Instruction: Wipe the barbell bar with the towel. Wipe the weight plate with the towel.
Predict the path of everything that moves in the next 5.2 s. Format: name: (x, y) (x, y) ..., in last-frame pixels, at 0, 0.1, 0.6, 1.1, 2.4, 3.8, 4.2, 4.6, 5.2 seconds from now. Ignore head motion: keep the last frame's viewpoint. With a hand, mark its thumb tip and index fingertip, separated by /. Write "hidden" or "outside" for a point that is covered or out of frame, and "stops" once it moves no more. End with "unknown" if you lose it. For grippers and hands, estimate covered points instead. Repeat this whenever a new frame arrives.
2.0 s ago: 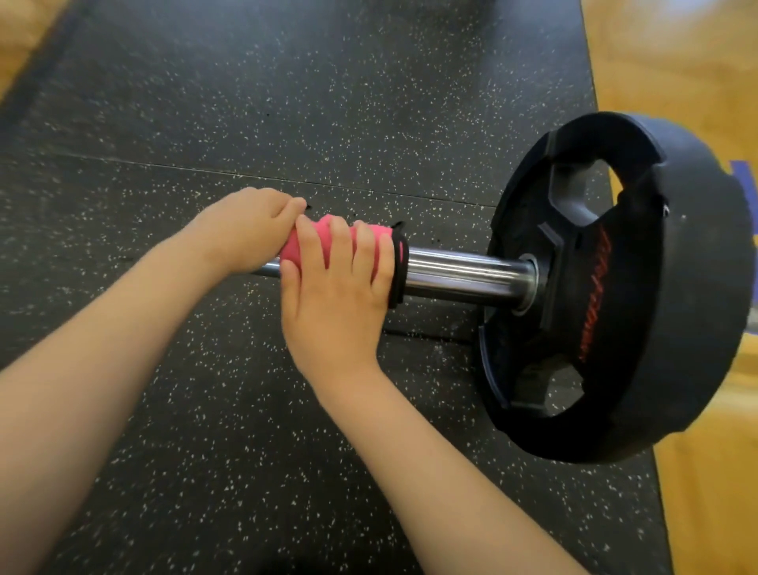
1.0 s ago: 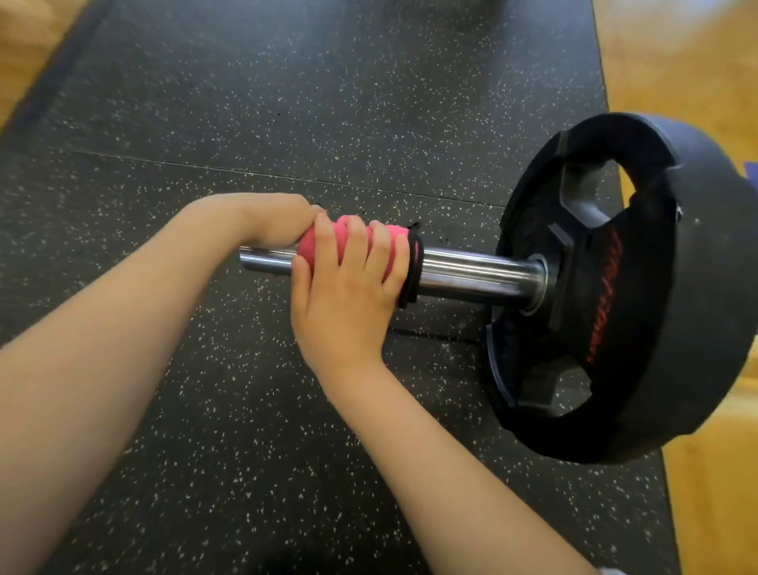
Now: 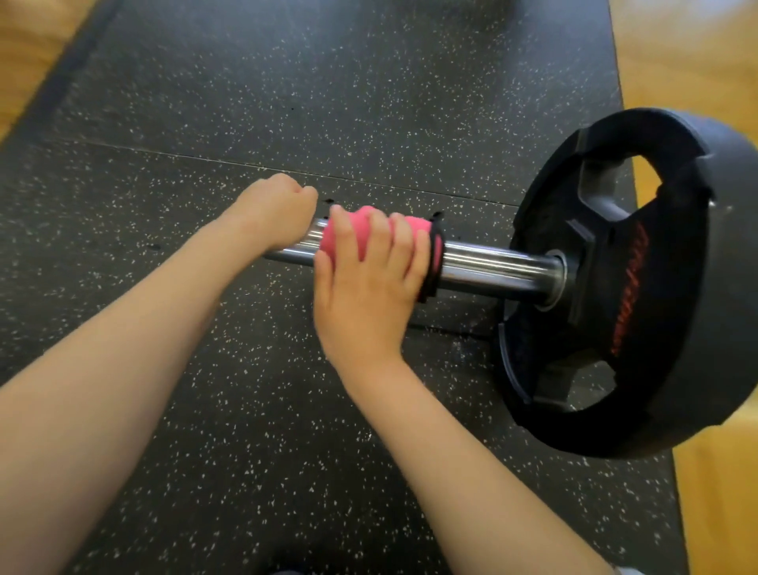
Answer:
pink towel with black trim: (381, 239) (354, 238) (473, 258) (407, 246) (374, 226) (463, 127) (503, 97) (691, 166) outside
left hand: (302, 194)/(297, 222) (300, 206)/(302, 218) (290, 204)/(295, 229) (286, 215)/(292, 242) (360, 184)/(371, 186) (426, 60)/(449, 68) outside (689, 46)/(740, 65) outside
right hand: (328, 247)/(347, 211) (298, 247)/(325, 206) (432, 263)/(456, 230) (356, 249)/(376, 215) (381, 255)/(417, 207) (456, 144)/(537, 84) (518, 82)/(552, 66) (731, 134)/(744, 91) outside

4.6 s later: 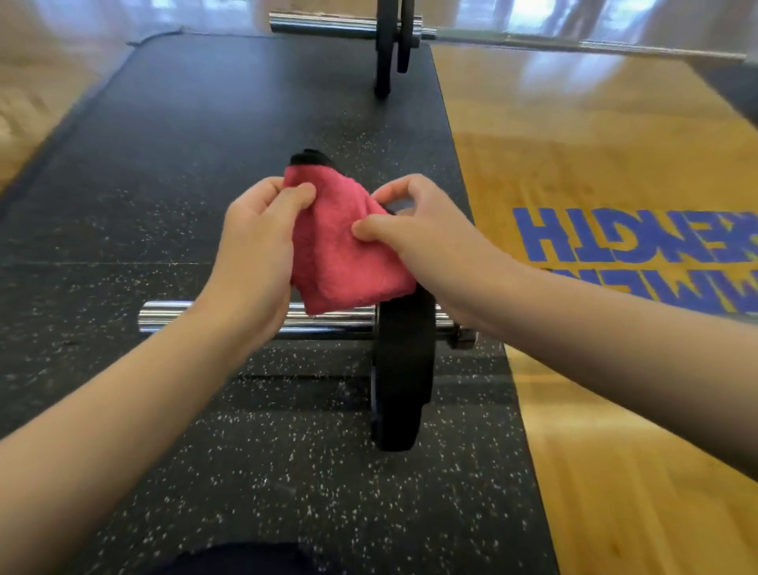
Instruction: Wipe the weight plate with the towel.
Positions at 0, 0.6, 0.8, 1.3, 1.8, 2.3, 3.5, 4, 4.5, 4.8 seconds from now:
pink towel with black trim: (340, 239) (506, 270) (512, 288) (476, 315) (457, 315) (434, 301) (436, 302) (463, 312) (446, 304) (437, 290)
left hand: (311, 186)/(325, 194) (493, 254)/(492, 176) (504, 285)/(502, 220) (476, 332)/(446, 315) (461, 345)/(463, 332) (441, 347)/(443, 332) (450, 339)/(437, 316) (448, 330)/(444, 318) (441, 315)/(437, 311) (436, 322)/(429, 315)
right hand: (346, 223)/(361, 199) (515, 258)/(516, 236) (496, 272)/(495, 250) (451, 285)/(435, 270) (456, 334)/(450, 311) (428, 294)/(438, 307) (439, 303)/(420, 285) (465, 343)/(454, 299) (459, 325)/(435, 288) (446, 299)/(431, 299)

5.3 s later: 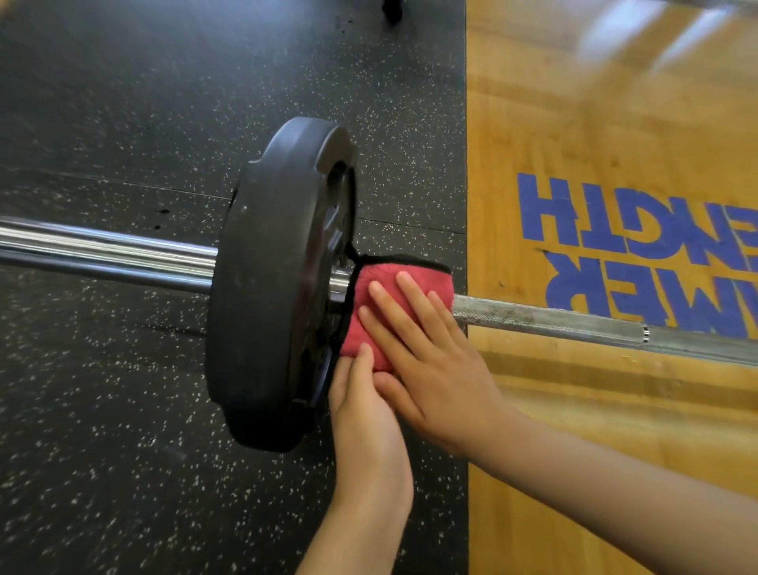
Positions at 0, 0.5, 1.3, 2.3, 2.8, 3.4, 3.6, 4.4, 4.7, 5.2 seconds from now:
pink towel with black trim: (397, 306) (391, 256) (409, 245) (385, 148) (377, 188) (369, 229) (398, 252) (386, 310) (391, 327) (380, 385)
steel barbell with thick black plate: (338, 288) (338, 288) (358, 247) (374, 161) (362, 201) (344, 242) (338, 259) (321, 324) (321, 361) (306, 423)
left hand: (364, 340)/(373, 312) (413, 356)/(383, 270) (359, 248)/(344, 174) (359, 92)/(366, 31) (330, 204)/(344, 132) (342, 216)/(303, 108) (363, 234)/(306, 109) (374, 230)/(328, 108) (353, 313)/(311, 209) (342, 320)/(331, 196)
right hand: (373, 364)/(366, 306) (375, 307)/(367, 250) (372, 301)/(369, 246) (378, 141)/(389, 158) (373, 191)/(378, 178) (359, 236)/(369, 217) (356, 296)/(370, 244) (336, 371)/(362, 295) (338, 377)/(357, 314) (332, 472)/(351, 371)

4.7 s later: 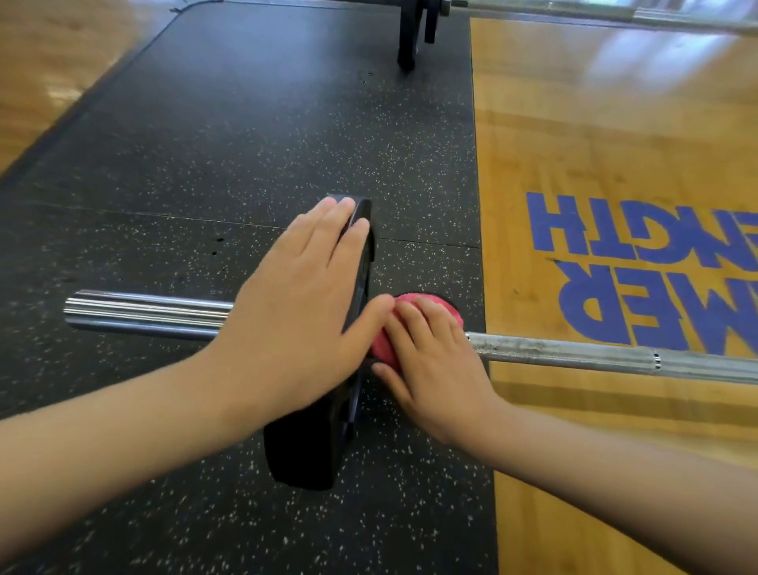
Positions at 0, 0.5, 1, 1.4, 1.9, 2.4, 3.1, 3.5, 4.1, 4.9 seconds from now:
pink towel with black trim: (417, 320) (409, 368) (406, 419) (402, 447) (383, 504) (403, 533) (402, 507) (407, 454) (400, 396) (410, 321)
steel barbell with thick black plate: (365, 336) (355, 388) (349, 448) (348, 504) (346, 563) outside (329, 574) (339, 497) (345, 395) (354, 315)
left hand: (390, 292)/(355, 222) (381, 299)/(371, 211) (388, 305)/(386, 228) (385, 456)/(369, 349) (378, 468)/(367, 356) (375, 562)/(364, 438) (350, 425)/(392, 320) (388, 415)/(395, 337) (392, 288)/(392, 249) (404, 289)/(396, 264)
right hand: (374, 361)/(388, 311) (372, 438)/(385, 358) (366, 512)/(379, 408) (352, 506)/(376, 433) (350, 551)/(369, 478) outside/(373, 526) outside/(378, 501) (359, 557)/(370, 448) (381, 499)/(376, 392) (392, 381)/(379, 318)

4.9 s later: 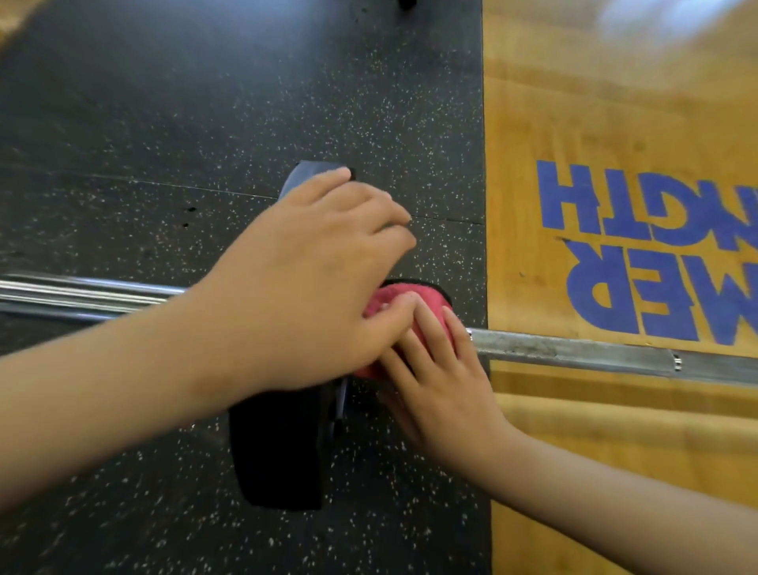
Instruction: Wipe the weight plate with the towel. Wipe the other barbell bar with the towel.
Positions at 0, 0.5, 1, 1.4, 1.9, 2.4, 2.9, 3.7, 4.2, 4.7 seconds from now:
pink towel with black trim: (409, 318) (430, 285) (422, 243) (450, 217) (433, 231) (442, 238) (504, 233) (725, 209) outside outside
steel barbell with thick black plate: (343, 328) (364, 294) (375, 248) (405, 224) stops
left hand: (407, 297)/(395, 258) (405, 269)/(389, 224) (409, 224)/(392, 169) (440, 203)/(439, 175) (413, 281)/(442, 200) (417, 248)/(436, 194) (460, 245)/(500, 198) (665, 244)/(694, 197) outside outside
right hand: (387, 384)/(373, 315) (413, 336)/(388, 283) (416, 292)/(391, 237) (421, 279)/(399, 225) (429, 280)/(412, 240) (470, 274)/(443, 224) (546, 238)/(518, 221) (757, 217)/(756, 203) outside outside

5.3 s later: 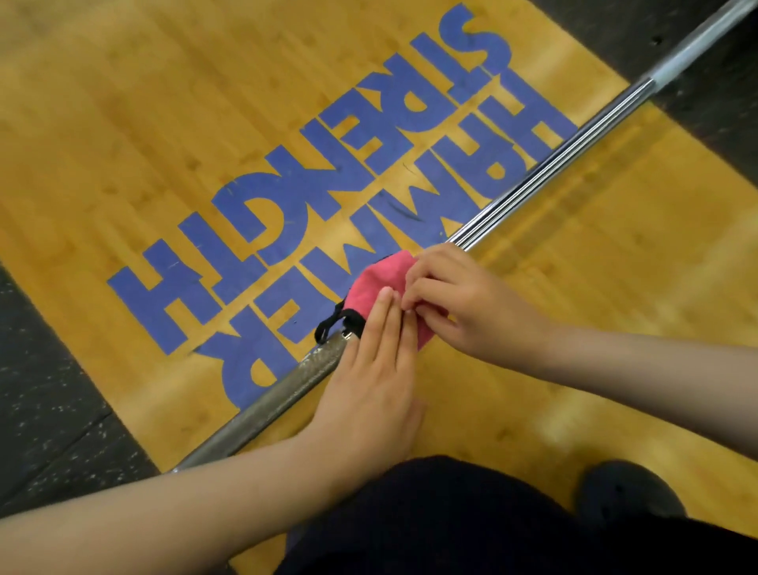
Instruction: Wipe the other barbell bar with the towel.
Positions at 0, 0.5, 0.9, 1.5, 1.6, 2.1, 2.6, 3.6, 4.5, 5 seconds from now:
pink towel with black trim: (385, 294) (394, 302) (383, 313) (440, 259) (461, 240) (391, 300) (463, 236) (469, 233) (453, 246) (383, 299)
steel barbell with thick black plate: (420, 279) (420, 279) (420, 279) (471, 245) (482, 239) (466, 255) (493, 239) (497, 239) (491, 239) (473, 253)
left hand: (420, 392)/(396, 313) (389, 366)/(386, 313) (364, 377)/(359, 329) (386, 354)/(353, 322) (389, 346)/(355, 322) (359, 351)/(334, 350) (375, 346)/(335, 356) (388, 346)/(337, 355) (363, 350)/(329, 360) (370, 346)/(340, 341)
right hand: (419, 295)/(411, 301) (427, 305)/(409, 284) (393, 323)/(371, 278) (438, 265)/(424, 227) (464, 249)/(446, 213) (382, 318)/(355, 290) (447, 263)/(428, 225) (449, 260)/(434, 223) (445, 258)/(427, 232) (378, 318)/(345, 299)

